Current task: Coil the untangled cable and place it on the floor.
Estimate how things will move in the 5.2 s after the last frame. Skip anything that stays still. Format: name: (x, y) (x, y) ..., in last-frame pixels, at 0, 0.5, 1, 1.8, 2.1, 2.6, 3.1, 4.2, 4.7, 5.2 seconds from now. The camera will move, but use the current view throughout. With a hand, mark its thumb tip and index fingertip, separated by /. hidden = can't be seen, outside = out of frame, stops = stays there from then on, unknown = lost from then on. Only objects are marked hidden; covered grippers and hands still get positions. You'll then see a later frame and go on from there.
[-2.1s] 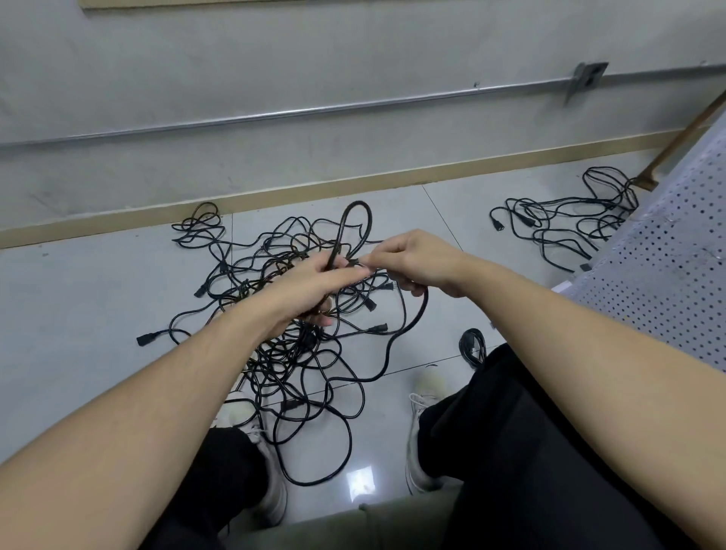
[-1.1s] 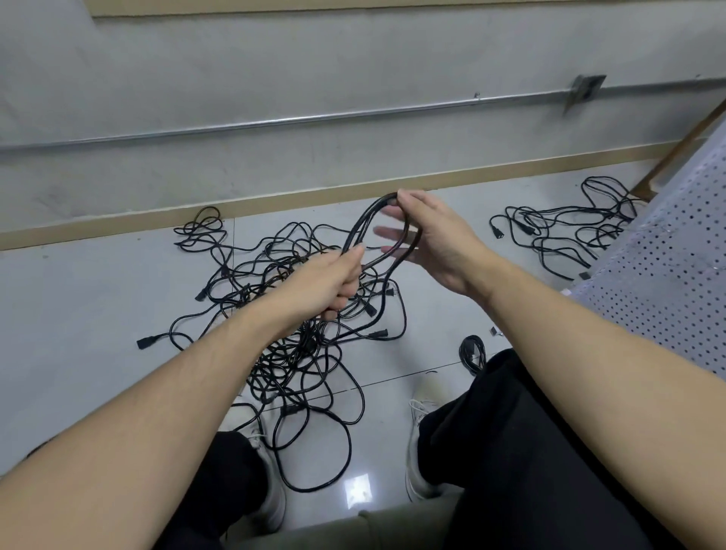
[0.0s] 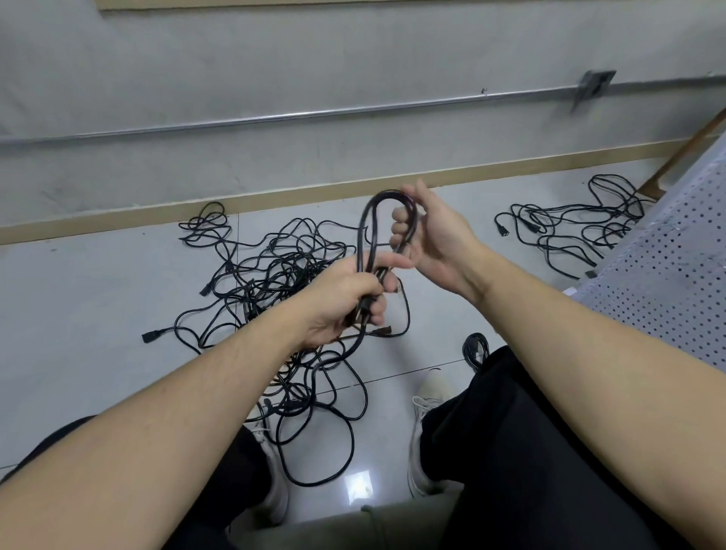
long black power cable: (373, 255) (292, 218) (215, 208) (366, 257) (371, 254) (376, 254) (332, 223) (289, 221) (333, 262) (348, 271)
left hand: (378, 294)/(408, 272) (317, 224)/(315, 188) (235, 218)/(244, 193) (379, 255)/(380, 296) (381, 261)/(376, 293) (398, 259)/(395, 296) (337, 215)/(352, 236) (295, 210)/(307, 228) (368, 276)/(342, 292) (359, 285)/(333, 298)
right hand: (411, 188)/(397, 194) (328, 322)/(330, 320) (361, 282)/(382, 292) (393, 209)/(414, 221) (416, 189)/(411, 207) (407, 191)/(408, 224) (378, 232)/(357, 255) (346, 328)/(339, 324) (381, 291)/(383, 277) (373, 284)/(389, 271)

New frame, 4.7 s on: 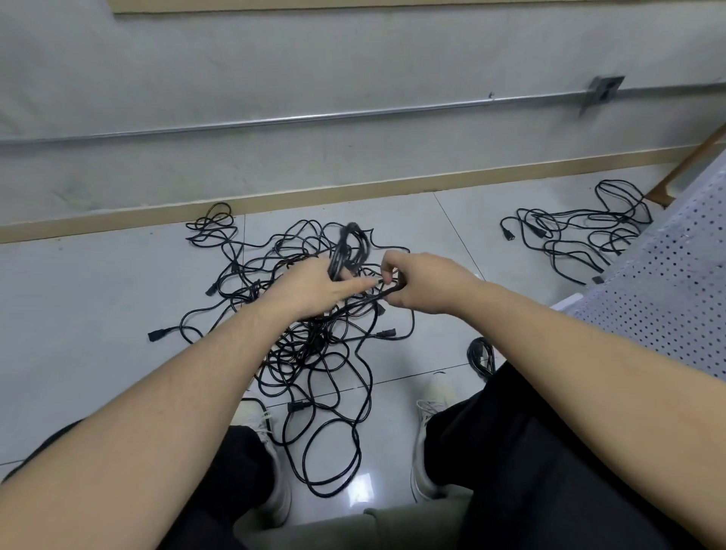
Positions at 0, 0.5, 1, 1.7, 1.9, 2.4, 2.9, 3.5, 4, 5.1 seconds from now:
long black power cable: (341, 264) (355, 273) (332, 250) (341, 255) (331, 244) (356, 248) (355, 256) (369, 262) (383, 261) (311, 237)
left hand: (376, 278)/(349, 294) (366, 287)/(341, 299) (350, 254)/(327, 282) (359, 250)/(339, 302) (340, 232)/(322, 288) (361, 248)/(357, 298) (362, 249)/(359, 294) (394, 251)/(403, 272) (415, 289)/(381, 295) (336, 229)/(341, 251)
right hand: (389, 294)/(391, 280) (380, 286)/(396, 273) (441, 264)/(405, 257) (387, 238)/(423, 241) (400, 229)/(408, 229) (407, 200)/(392, 213) (386, 227)/(373, 256) (380, 195)/(366, 230) (395, 203)/(396, 227) (361, 251)/(355, 268)

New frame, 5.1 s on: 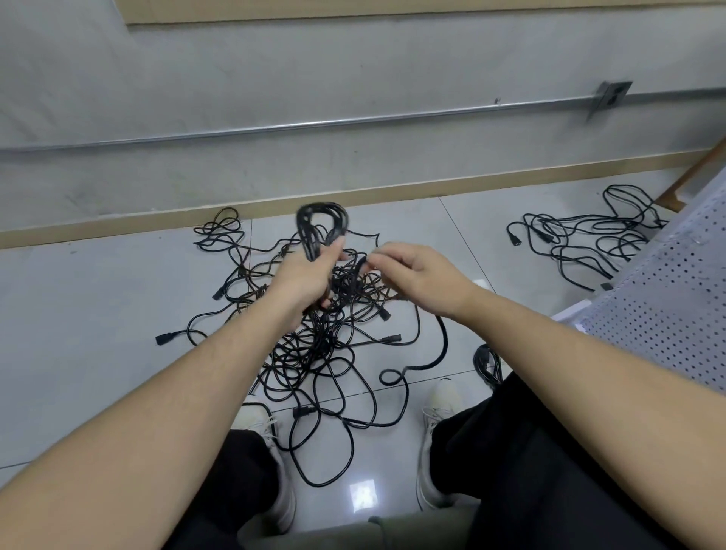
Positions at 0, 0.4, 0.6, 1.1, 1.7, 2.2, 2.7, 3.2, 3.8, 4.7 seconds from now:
long black power cable: (319, 244) (365, 264) (334, 249) (373, 256) (386, 260) (347, 240) (274, 218) (262, 212) (352, 252) (370, 261)
left hand: (343, 236)/(348, 257) (383, 283)/(382, 299) (344, 252)/(362, 275) (387, 255)/(399, 289) (416, 281)/(419, 286) (378, 256)/(383, 247) (307, 223)/(311, 211) (281, 229)/(297, 218) (369, 231)/(372, 277) (386, 276)/(398, 294)
right hand: (368, 258)/(362, 275) (371, 276)/(416, 280) (395, 272)/(422, 285) (407, 209)/(407, 232) (416, 191)/(415, 232) (393, 231)/(364, 272) (349, 298)/(369, 306) (350, 297)/(380, 307) (369, 245)/(407, 259) (400, 203)/(406, 220)

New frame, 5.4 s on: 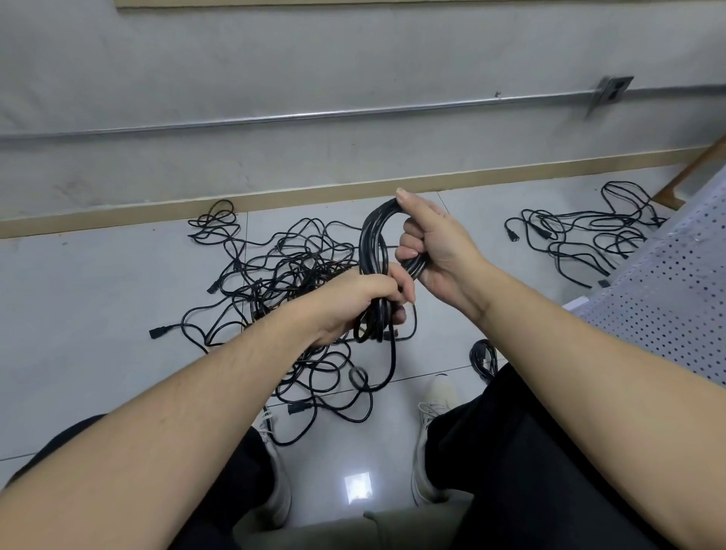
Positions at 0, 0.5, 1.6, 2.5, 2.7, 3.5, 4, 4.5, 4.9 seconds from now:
long black power cable: (380, 261) (297, 211) (295, 228) (352, 253) (368, 253) (381, 253) (301, 208) (259, 208) (335, 234)
left hand: (398, 301)/(411, 303) (323, 223)/(328, 211) (328, 225)/(334, 227) (373, 269)/(383, 274) (381, 279)/(405, 282) (395, 293)/(405, 292) (327, 219)/(331, 206) (299, 219)/(294, 224) (364, 203)/(370, 262)
right hand: (397, 195)/(405, 206) (346, 253)/(338, 316) (363, 238)/(363, 248) (391, 206)/(389, 214) (391, 193)/(398, 197) (419, 178)/(394, 203) (362, 310)/(354, 306) (357, 261)/(351, 267) (363, 231)/(377, 244)

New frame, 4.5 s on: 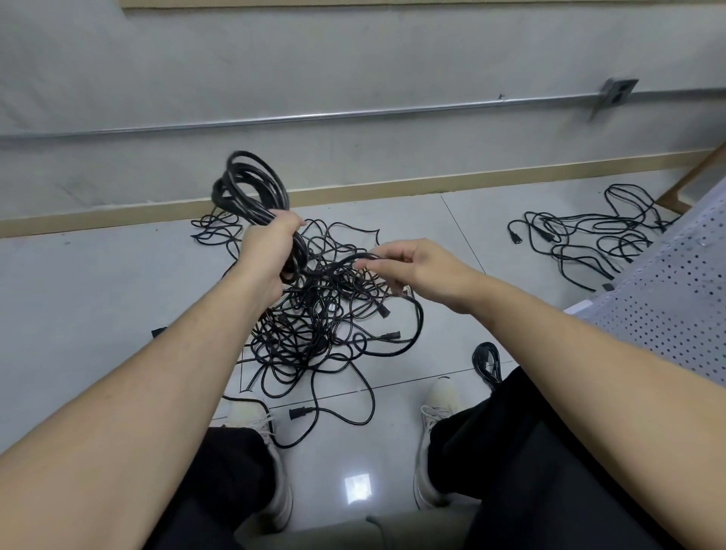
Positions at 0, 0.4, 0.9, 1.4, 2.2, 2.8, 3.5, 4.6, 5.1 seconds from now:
long black power cable: (265, 211) (341, 237) (316, 229) (370, 242) (382, 256) (290, 207) (337, 243) (370, 259) (387, 269)
left hand: (304, 221)/(299, 227) (371, 206)/(376, 265) (341, 253)/(325, 258) (390, 271)/(388, 288) (397, 295)/(405, 299) (314, 218)/(315, 212) (359, 243)/(371, 264) (391, 278)/(399, 298) (407, 298)/(415, 311)
right hand: (362, 264)/(357, 270) (369, 234)/(383, 247) (384, 264)/(406, 276) (408, 194)/(425, 227) (419, 181)/(395, 204) (337, 320)/(348, 316) (373, 236)/(370, 250) (387, 194)/(415, 190) (400, 197)/(413, 198)

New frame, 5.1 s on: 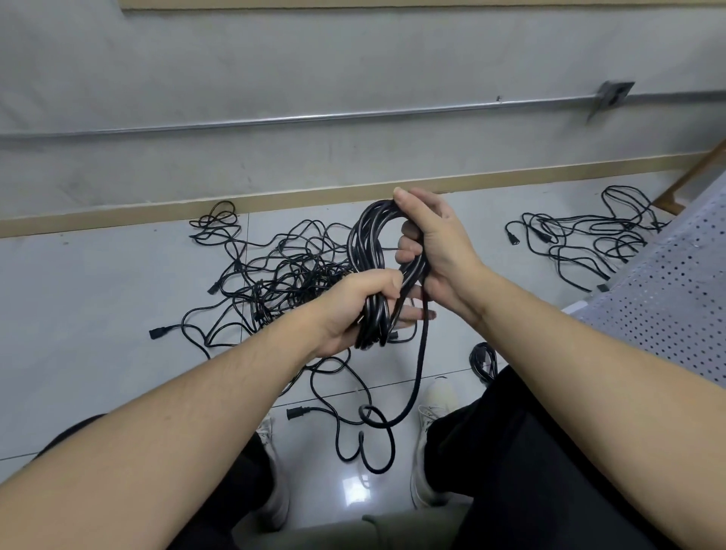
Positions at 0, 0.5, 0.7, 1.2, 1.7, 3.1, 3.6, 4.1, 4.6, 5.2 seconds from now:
long black power cable: (382, 268) (344, 233) (293, 211) (253, 216) (340, 244) (376, 260) (390, 265) (390, 268) (286, 200) (315, 229)
left hand: (401, 296)/(409, 309) (367, 247)/(383, 251) (319, 219)/(329, 219) (289, 222)/(285, 228) (382, 215)/(377, 267) (393, 286)/(391, 296) (409, 298)/(396, 293) (412, 303)/(417, 291) (324, 217)/(311, 205) (329, 245)/(335, 247)
right hand: (395, 196)/(408, 198) (400, 208)/(368, 251) (362, 233)/(341, 305) (352, 282)/(365, 290) (372, 238)/(384, 245) (385, 200)/(396, 204) (401, 195)/(422, 206) (403, 192)/(410, 205) (350, 281)/(372, 321) (369, 251)/(374, 257)

